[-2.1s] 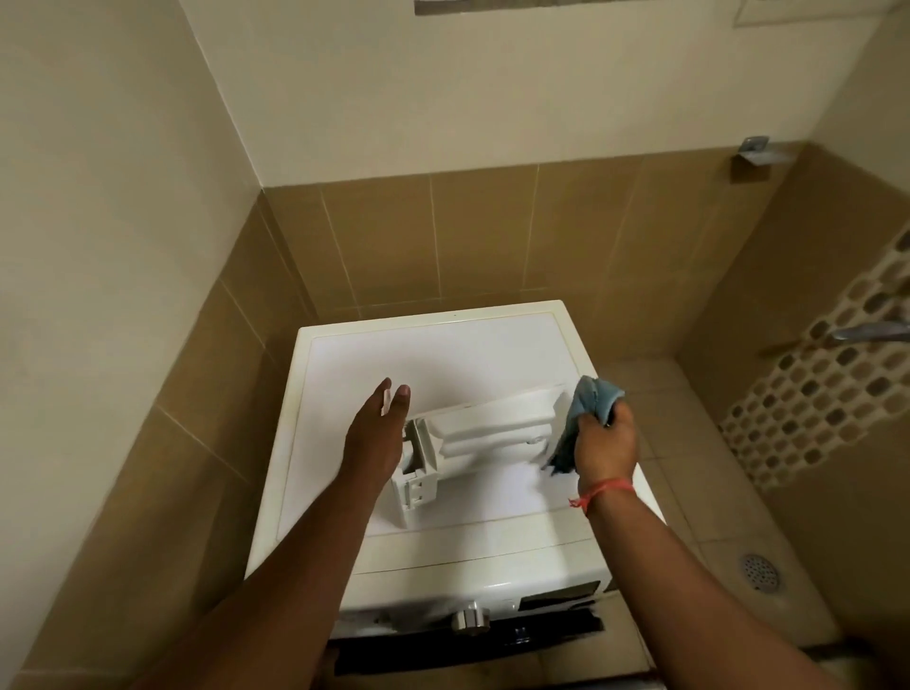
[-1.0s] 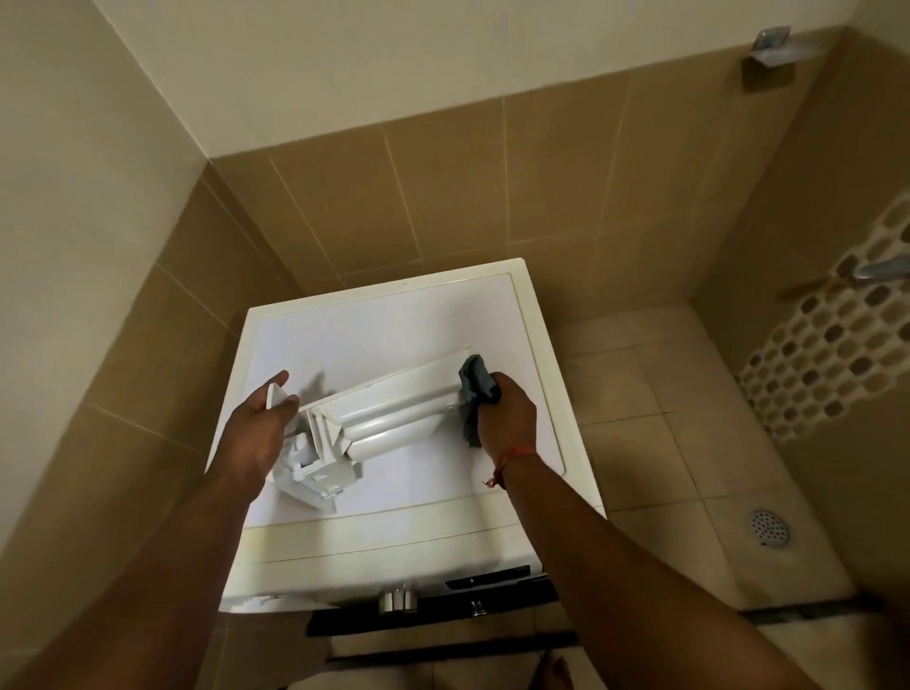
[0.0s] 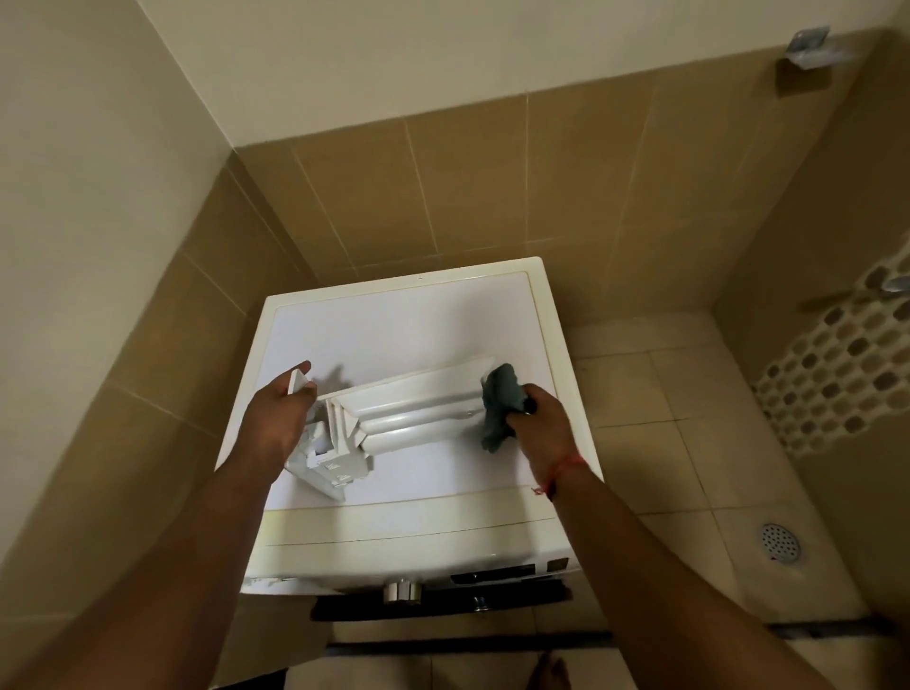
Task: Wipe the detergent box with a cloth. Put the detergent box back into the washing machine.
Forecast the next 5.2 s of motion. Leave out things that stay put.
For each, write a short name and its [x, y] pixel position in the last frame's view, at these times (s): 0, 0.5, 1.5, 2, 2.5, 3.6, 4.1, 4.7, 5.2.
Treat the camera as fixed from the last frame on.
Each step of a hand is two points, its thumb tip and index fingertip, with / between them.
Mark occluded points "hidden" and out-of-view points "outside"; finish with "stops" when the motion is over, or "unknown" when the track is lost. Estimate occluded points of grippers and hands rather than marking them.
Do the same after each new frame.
white detergent drawer: [394, 418] [393, 416] [229, 422] [189, 494] [195, 656] outside outside outside outside
blue cloth: [500, 404] [509, 452] [521, 448] stops
left hand: [309, 381]/[310, 360] [312, 383]/[321, 368] [173, 411]/[187, 412] [116, 503]/[149, 484] [104, 664]/[102, 672] outside outside outside outside
right hand: [511, 418]/[502, 401] [547, 429]/[543, 412] [221, 494]/[211, 450] [236, 536]/[235, 504] [276, 657]/[292, 622] outside outside outside outside

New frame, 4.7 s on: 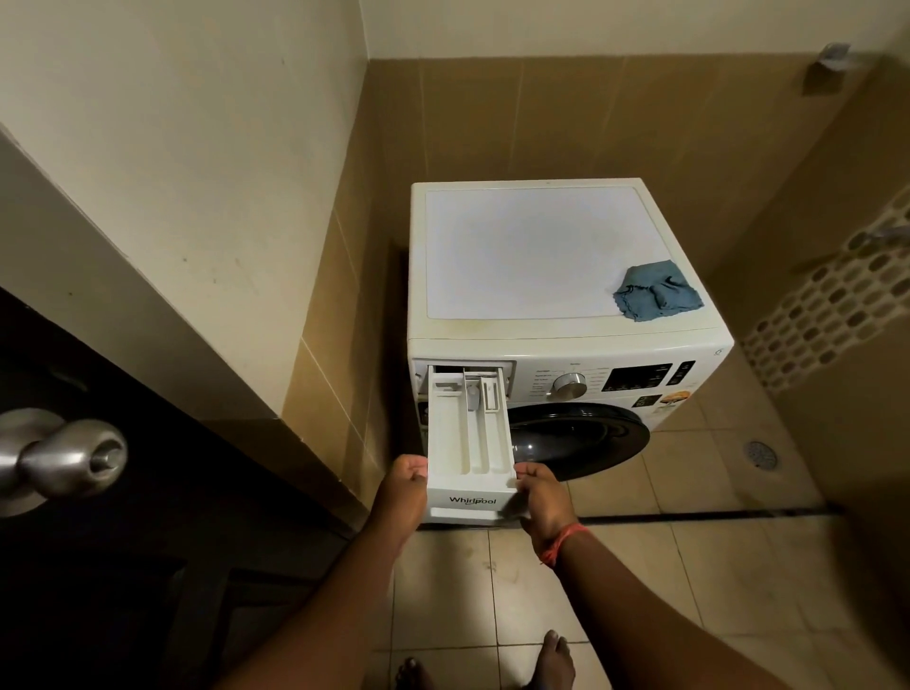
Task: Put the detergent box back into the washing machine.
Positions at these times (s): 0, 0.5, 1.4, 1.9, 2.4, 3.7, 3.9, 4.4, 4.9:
white detergent drawer: [469, 441] [468, 428] [465, 406] [460, 386] [460, 376] [468, 410] [468, 411] [467, 404] [464, 378]
left hand: [418, 470]/[429, 464] [429, 459]/[430, 440] [415, 419]/[421, 421] [426, 372]/[415, 346] [426, 353]/[396, 342] [427, 432]/[431, 444] [430, 424]/[419, 440] [435, 425]/[410, 362] [435, 373]/[440, 309]
right hand: [519, 489]/[510, 471] [506, 461]/[505, 447] [508, 436]/[498, 430] [510, 376]/[514, 341] [495, 364]/[499, 353] [493, 430]/[509, 435] [496, 437]/[514, 438] [504, 427]/[523, 360] [496, 365]/[505, 306]

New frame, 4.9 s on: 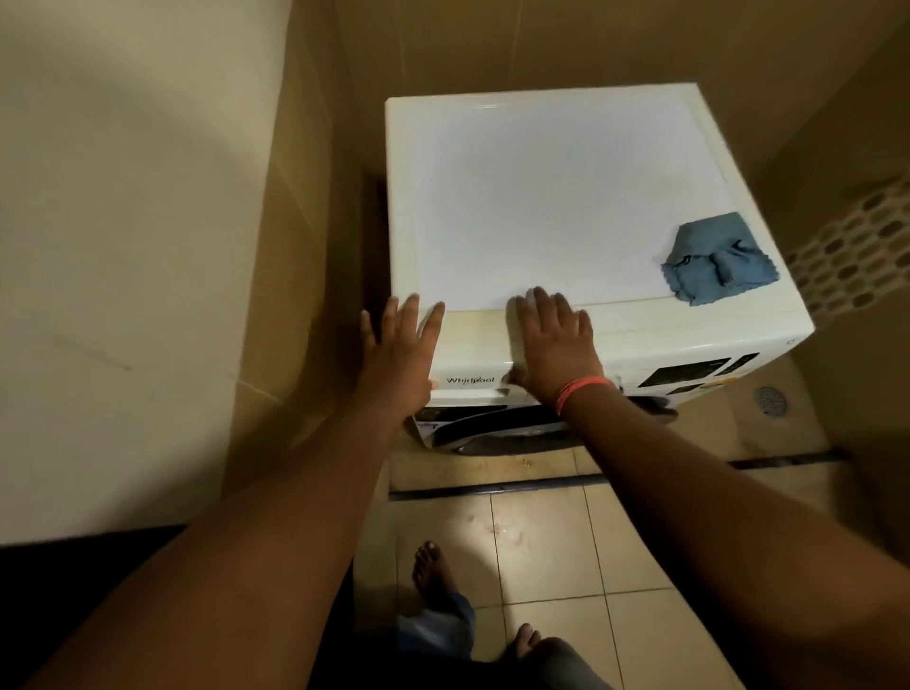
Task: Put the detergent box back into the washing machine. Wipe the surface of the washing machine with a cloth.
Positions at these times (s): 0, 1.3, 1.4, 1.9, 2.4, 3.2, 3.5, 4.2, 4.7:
blue cloth: [718, 259] [720, 263] [729, 256] [824, 159] [694, 238] [776, 158] [788, 166] [787, 183] [742, 288]
left hand: [433, 385]/[436, 302] [706, 248]/[696, 234] [719, 231]/[702, 223] [783, 160]/[775, 159] [631, 216]/[636, 204] [705, 70]/[687, 85] [738, 141]/[741, 138] [759, 168]/[748, 161] [706, 317]/[692, 274]
right hand: [512, 373]/[523, 295] [736, 223]/[726, 219] [745, 216]/[736, 212] [856, 78]/[832, 42] [747, 173]/[758, 125] [819, 131]/[824, 135] [826, 126]/[837, 116] [833, 147]/[819, 125] [782, 273]/[754, 249]

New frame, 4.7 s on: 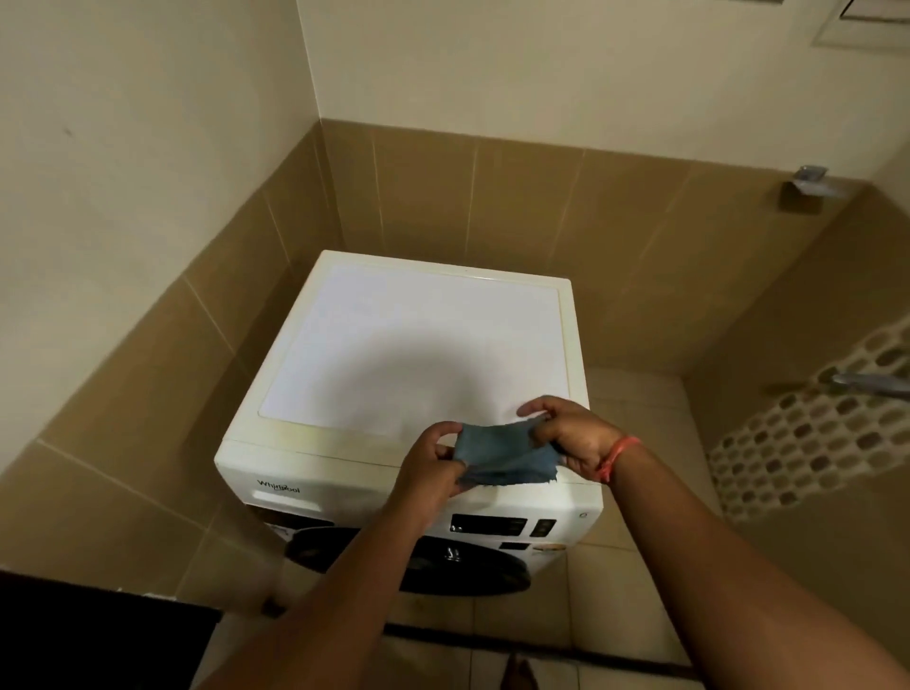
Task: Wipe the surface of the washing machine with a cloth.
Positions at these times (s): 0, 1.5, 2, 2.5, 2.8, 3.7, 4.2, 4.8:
blue cloth: [505, 451] [555, 446] [555, 462] [550, 460] [546, 445] [538, 359] [536, 341] [548, 308]
left hand: [464, 471]/[464, 429] [514, 452]/[473, 420] [500, 443]/[471, 407] [496, 431]/[468, 395] [493, 409]/[458, 383] [514, 368]/[471, 357] [514, 363]/[467, 357] [521, 347]/[475, 340]
right hand: [534, 444]/[517, 418] [558, 467]/[534, 438] [554, 488]/[530, 455] [548, 487]/[526, 451] [547, 469]/[522, 442] [543, 380]/[514, 361] [541, 356]/[514, 344] [549, 320]/[527, 309]

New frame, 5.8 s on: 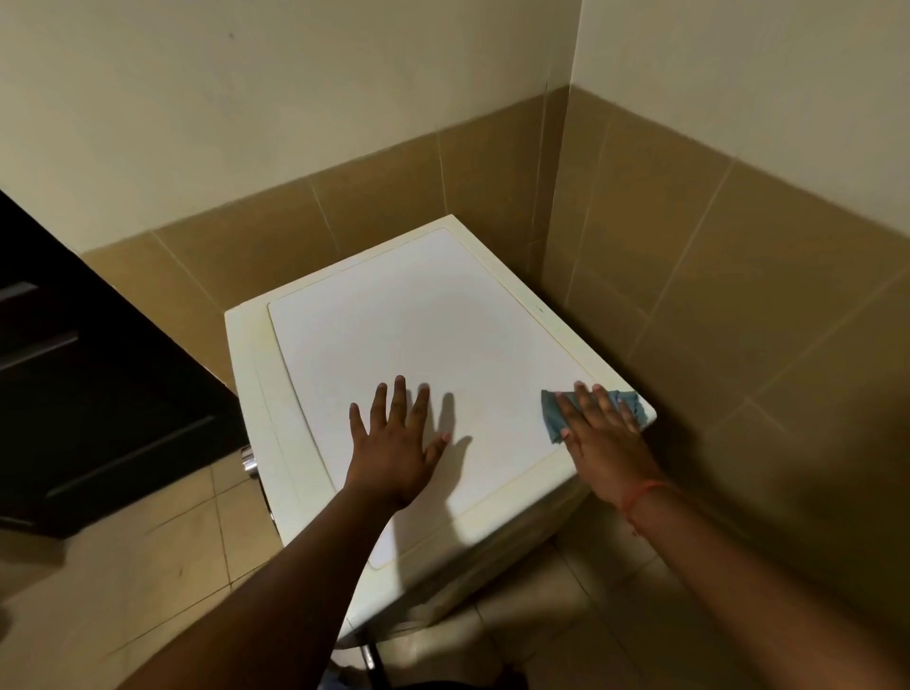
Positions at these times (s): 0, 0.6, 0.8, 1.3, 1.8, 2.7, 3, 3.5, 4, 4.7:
blue cloth: [590, 413] [510, 477] [519, 467] [446, 519] [326, 569] [361, 480] [405, 448] [430, 438] [480, 412] [552, 360]
left hand: [442, 430]/[420, 382] [407, 431]/[385, 386] [396, 442]/[372, 396] [370, 463]/[348, 413] [259, 477]/[249, 425] [275, 430]/[258, 385] [321, 421]/[298, 380] [343, 405]/[321, 367] [351, 399]/[333, 359] [356, 396]/[335, 355]
right hand: [572, 432]/[566, 399] [491, 502]/[488, 462] [498, 490]/[501, 450] [429, 547]/[424, 504] [302, 609]/[308, 559] [360, 502]/[347, 467] [407, 472]/[382, 439] [434, 463]/[408, 435] [479, 445]/[455, 410] [557, 383]/[538, 349]

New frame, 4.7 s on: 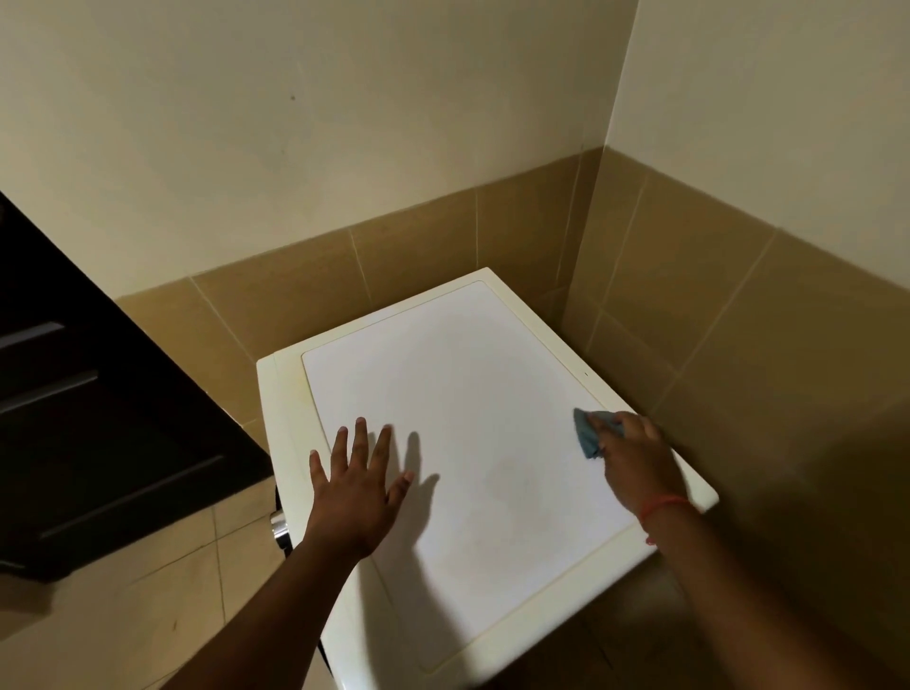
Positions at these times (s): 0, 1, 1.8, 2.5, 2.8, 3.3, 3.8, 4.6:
blue cloth: [604, 432] [459, 487] [344, 535] [400, 476] [435, 461] [529, 433] [552, 422] [583, 390]
left hand: [406, 470]/[382, 422] [358, 459]/[333, 415] [291, 480]/[260, 441] [270, 484]/[243, 447] [316, 478]/[287, 437] [403, 472]/[375, 432] [427, 463]/[398, 422] [380, 478]/[352, 437]
right hand: [610, 457]/[588, 419] [468, 539]/[432, 496] [336, 582]/[315, 561] [400, 510]/[363, 482] [440, 498]/[403, 469] [534, 467]/[505, 435] [527, 442]/[526, 412] [563, 411]/[561, 382]

